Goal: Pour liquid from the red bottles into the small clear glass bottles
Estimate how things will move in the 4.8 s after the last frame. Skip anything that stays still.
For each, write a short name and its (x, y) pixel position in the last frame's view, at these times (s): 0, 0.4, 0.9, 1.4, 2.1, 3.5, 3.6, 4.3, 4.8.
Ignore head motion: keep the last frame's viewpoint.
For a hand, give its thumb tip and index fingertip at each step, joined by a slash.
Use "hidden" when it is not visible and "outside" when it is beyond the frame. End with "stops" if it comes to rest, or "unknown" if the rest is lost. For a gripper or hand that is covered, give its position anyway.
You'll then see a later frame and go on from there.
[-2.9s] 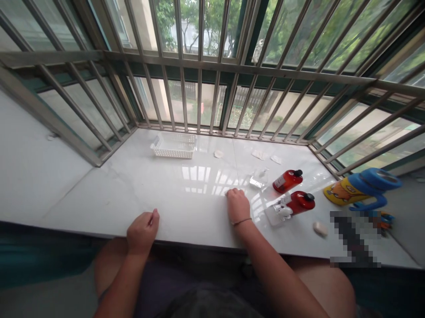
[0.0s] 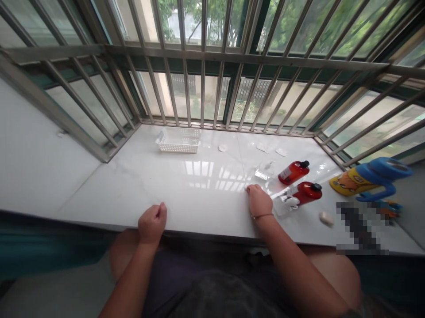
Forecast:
crumpled white tissue: hidden hidden hidden (161, 221) hidden (203, 163) (182, 179) (169, 199) (157, 216)
left hand: (163, 205)/(159, 220) (163, 205)/(159, 220) (150, 209)/(159, 210) (139, 209)/(147, 207) (147, 209)/(154, 209) (146, 208)/(153, 209) (146, 208)/(152, 209) (149, 208)/(154, 209) (144, 210)/(150, 209)
right hand: (250, 190)/(248, 192) (251, 200)/(249, 202) (259, 205)/(257, 206) (166, 220)/(166, 222) (229, 173)/(233, 171) (201, 176)/(203, 170) (184, 190)/(186, 185) (235, 166)/(240, 162) (163, 227)/(165, 226)

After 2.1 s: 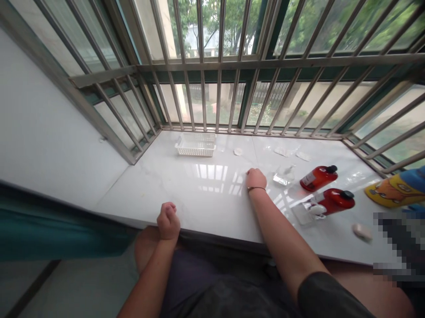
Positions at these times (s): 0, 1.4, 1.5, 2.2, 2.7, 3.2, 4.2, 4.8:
crumpled white tissue: hidden (218, 166) (199, 181) (186, 199) (176, 215) (181, 225) (195, 249) (174, 189)
right hand: (245, 177)/(249, 174) (217, 178)/(219, 172) (201, 191)/(202, 187) (252, 169)/(256, 165) (182, 225)/(184, 225) (245, 170)/(250, 165) (199, 252)/(198, 251) (191, 198)/(184, 190)

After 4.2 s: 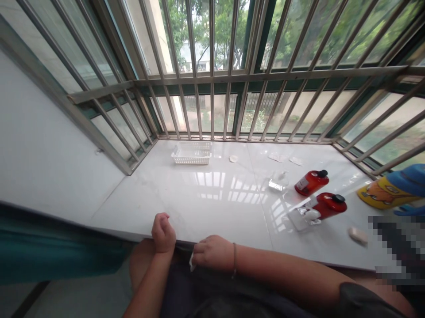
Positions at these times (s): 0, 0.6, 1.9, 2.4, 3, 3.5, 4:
red bottle with white label: (311, 183) (311, 183) (311, 183) (311, 183) (271, 183) (239, 208) (239, 205)
small clear glass bottle: (278, 183) (278, 183) (185, 224) stops
crumpled white tissue: (193, 261) (170, 199) (160, 203) stops
left hand: (163, 218)/(168, 218) (165, 217)/(171, 221) (170, 215)/(173, 221) (171, 215)/(172, 218) (171, 214)/(172, 216) (171, 214)/(172, 216) (180, 221)/(173, 205)
right hand: (196, 264)/(196, 263) (186, 208)/(179, 201) (188, 222)/(175, 220) (275, 167)/(275, 158) (270, 185)/(267, 174) (236, 222)/(230, 194) (240, 213)/(236, 196)

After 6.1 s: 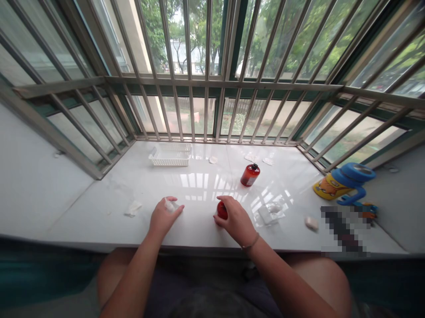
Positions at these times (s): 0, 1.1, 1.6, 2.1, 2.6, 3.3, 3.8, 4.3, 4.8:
small clear glass bottle: (171, 207) (171, 207) (171, 208) (172, 208) (172, 212) (210, 211) (278, 174) (270, 183) (272, 184)
left hand: (181, 206)/(176, 202) (182, 208)/(175, 200) (178, 204)/(176, 201) (178, 204)/(176, 201) (178, 215)/(166, 202) (217, 224)/(198, 197) (215, 222)/(205, 198) (220, 225)/(215, 203) (234, 219)/(230, 198)
right hand: (218, 216)/(217, 199) (265, 210)/(278, 197) (263, 210)/(272, 198) (261, 211)/(271, 198) (214, 233)/(211, 216) (207, 210)/(204, 194) (282, 165)/(282, 162) (270, 176)/(271, 174) (282, 179)/(286, 176)

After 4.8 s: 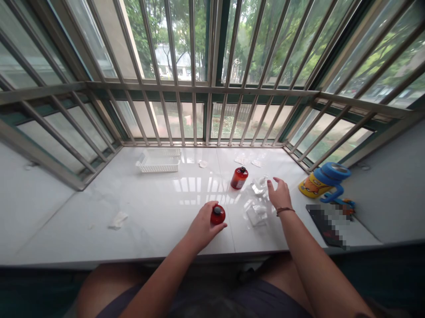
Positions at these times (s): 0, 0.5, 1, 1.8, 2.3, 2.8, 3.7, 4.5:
red bottle with white label: (239, 178) (239, 178) (239, 178) (198, 192) (195, 191) (176, 200) (169, 205) (169, 205)
red bottle with white label: (217, 216) (240, 206) (226, 171) stops
small clear glass bottle: (259, 187) (259, 187) (259, 187) (257, 187) (257, 187) (205, 200) stops
small clear glass bottle: (257, 214) (257, 214) (257, 214) (257, 214) (257, 214) (257, 214) (257, 214) (242, 184)
black bottle cap: (243, 170) (243, 170) (243, 170) (199, 185) (194, 187) (174, 195) (166, 200) (166, 200)
left hand: (223, 225)/(219, 203) (249, 216)/(243, 193) (231, 226)/(227, 210) (211, 207)/(196, 185) (200, 193)/(194, 184) (182, 201)/(176, 192) (176, 205)/(169, 195) (175, 205)/(169, 196)
right hand: (269, 181)/(273, 178) (253, 212)/(253, 202) (266, 194)/(270, 185) (213, 185)/(212, 172) (253, 181)/(256, 178) (219, 192)/(218, 175) (250, 202)/(246, 180) (229, 183)/(227, 180)

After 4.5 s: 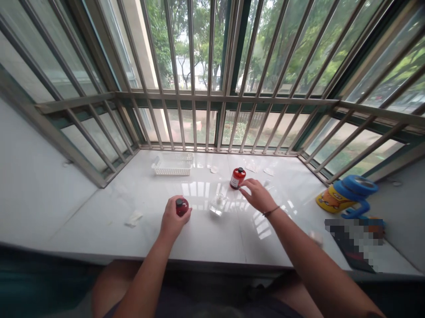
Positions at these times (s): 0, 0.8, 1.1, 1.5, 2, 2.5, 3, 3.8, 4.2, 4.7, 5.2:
red bottle with white label: (181, 208) (182, 208) (189, 209) (190, 208) (195, 212) stops
small clear glass bottle: (217, 206) (234, 225) (234, 225) (233, 225) (235, 223) stops
small clear glass bottle: (256, 192) (264, 188) stops
black bottle cap: (179, 202) (181, 204) (188, 204) (187, 203) (191, 204) (191, 204) (191, 203) (191, 203) (192, 201) (184, 196) (162, 213)
left hand: (188, 208)/(183, 198) (191, 209)/(185, 198) (197, 210)/(192, 199) (198, 211)/(192, 200) (193, 204)/(196, 201) (197, 206)/(192, 200) (197, 205)/(193, 200) (196, 205)/(192, 201) (196, 203)/(187, 207) (188, 199)/(180, 196) (165, 213)/(164, 207)
right hand: (241, 190)/(240, 187) (229, 218)/(233, 215) (229, 218)/(233, 218) (232, 220)/(232, 212) (231, 220)/(237, 218) (231, 220)/(238, 218) (229, 221)/(234, 213) (231, 221)/(233, 215) (231, 221)/(237, 218) (231, 220)/(235, 216) (230, 221)/(234, 215)

